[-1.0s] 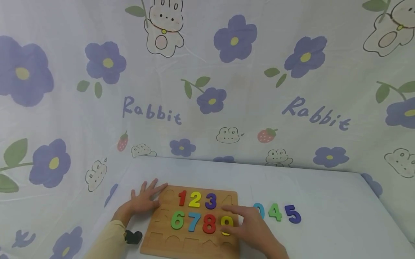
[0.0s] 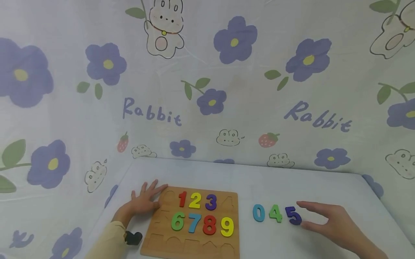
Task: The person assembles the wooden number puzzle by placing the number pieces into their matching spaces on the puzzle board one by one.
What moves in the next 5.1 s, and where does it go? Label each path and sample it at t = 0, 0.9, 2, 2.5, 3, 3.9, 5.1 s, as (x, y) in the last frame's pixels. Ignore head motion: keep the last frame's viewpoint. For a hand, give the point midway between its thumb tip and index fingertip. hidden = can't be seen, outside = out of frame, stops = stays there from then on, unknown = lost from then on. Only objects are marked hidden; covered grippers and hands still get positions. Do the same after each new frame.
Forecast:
purple number 5 piece: (293, 215) (293, 215) (289, 213) (257, 211) (217, 205) (171, 214) (161, 221)
right hand: (292, 207) (292, 207) (285, 205) (255, 202) (219, 196) (175, 204) (165, 213)

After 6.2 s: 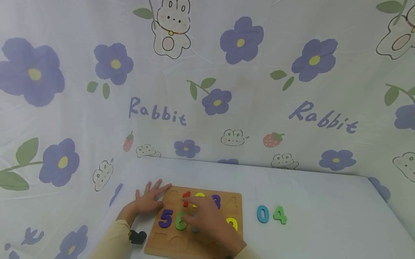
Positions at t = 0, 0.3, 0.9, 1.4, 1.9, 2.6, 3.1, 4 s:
green number 4 piece: (280, 215) (280, 215) (280, 215) (280, 215) (280, 215) (280, 212) (280, 212) (266, 205)
right hand: (187, 201) (204, 198) (250, 203) (275, 211) (279, 209) (276, 205) (275, 205) (264, 197)

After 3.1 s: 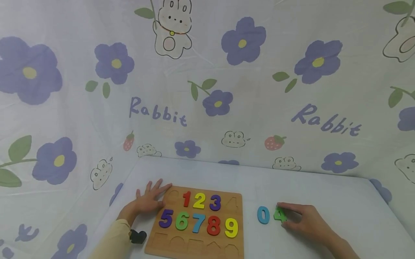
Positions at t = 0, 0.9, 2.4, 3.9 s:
green number 4 piece: (280, 214) (266, 207) (232, 205) (230, 209)
right hand: (276, 207) (264, 199) (232, 197) (250, 194)

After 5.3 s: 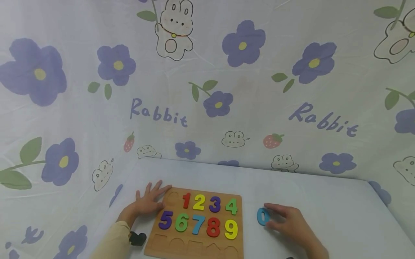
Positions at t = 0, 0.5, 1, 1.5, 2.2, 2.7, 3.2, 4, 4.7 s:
light blue number 0 piece: (263, 217) (263, 216) (264, 216) (254, 202) (216, 191) (193, 189) (179, 193) (173, 198) (172, 199)
left hand: (176, 190) (175, 190) (175, 189) (175, 190) (175, 190) (175, 189) (175, 189) (175, 188) (170, 180)
right hand: (262, 207) (260, 207) (262, 205) (253, 193) (218, 184) (197, 182) (184, 185) (177, 191) (227, 185)

